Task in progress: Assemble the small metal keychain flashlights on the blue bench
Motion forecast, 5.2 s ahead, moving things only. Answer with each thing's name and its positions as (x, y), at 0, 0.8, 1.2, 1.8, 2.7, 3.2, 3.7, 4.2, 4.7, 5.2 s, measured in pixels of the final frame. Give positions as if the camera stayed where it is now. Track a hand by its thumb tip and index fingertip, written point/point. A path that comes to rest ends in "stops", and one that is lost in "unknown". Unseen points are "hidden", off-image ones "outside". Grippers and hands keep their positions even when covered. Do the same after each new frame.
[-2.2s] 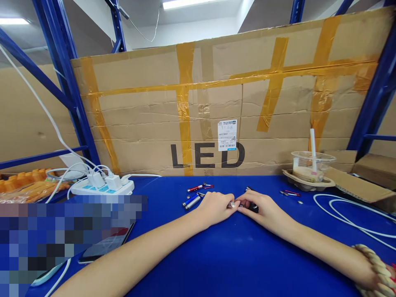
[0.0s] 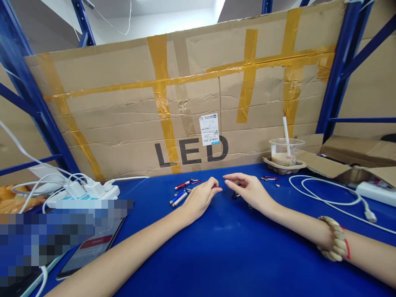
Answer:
left hand: (219, 187)/(218, 190) (221, 187)/(222, 188) (223, 189)/(225, 188) (218, 186)/(223, 184) (224, 193)/(224, 193) (223, 192)/(226, 187) (222, 191)/(226, 185) (222, 191)/(227, 184) (222, 191)/(225, 187) (221, 190)/(224, 188)
right hand: (225, 182)/(222, 178) (224, 185)/(220, 183) (223, 184)/(225, 187) (222, 185)/(221, 182) (225, 191)/(225, 194) (223, 187)/(228, 194) (223, 186)/(228, 191) (223, 186)/(226, 192) (222, 188)/(229, 194) (221, 187)/(228, 194)

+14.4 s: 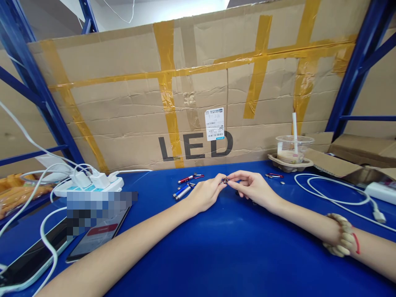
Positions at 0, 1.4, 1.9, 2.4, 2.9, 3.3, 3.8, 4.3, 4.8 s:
small metal keychain flashlight: (224, 181) (225, 182) (227, 188) (227, 189) (225, 187) stops
left hand: (226, 185)/(229, 181) (226, 186)/(229, 182) (228, 191)/(229, 191) (227, 191)/(228, 190) stops
right hand: (227, 182)/(226, 180) (227, 184)/(229, 184) (232, 191)/(237, 193) (229, 191)/(236, 193) (226, 189)/(234, 191) stops

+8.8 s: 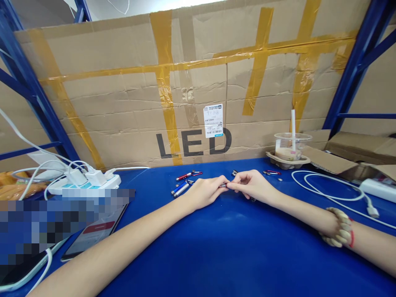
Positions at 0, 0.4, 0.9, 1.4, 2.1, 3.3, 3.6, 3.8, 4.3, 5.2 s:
small metal keychain flashlight: (223, 186) (223, 186) (223, 186) (223, 186) (223, 186) (223, 181) (223, 177) stops
left hand: (227, 189)/(229, 187) (228, 189)/(229, 187) (227, 189)/(228, 188) (227, 190)/(228, 188) (227, 190)/(230, 188) (226, 184)/(227, 183) (223, 180)/(225, 178) stops
right hand: (226, 187)/(235, 190) (225, 188)/(234, 191) (225, 189)/(234, 191) (226, 189)/(234, 192) (226, 187)/(235, 190) (225, 183)/(234, 189) (227, 180)/(225, 175) (229, 180)/(225, 176) stops

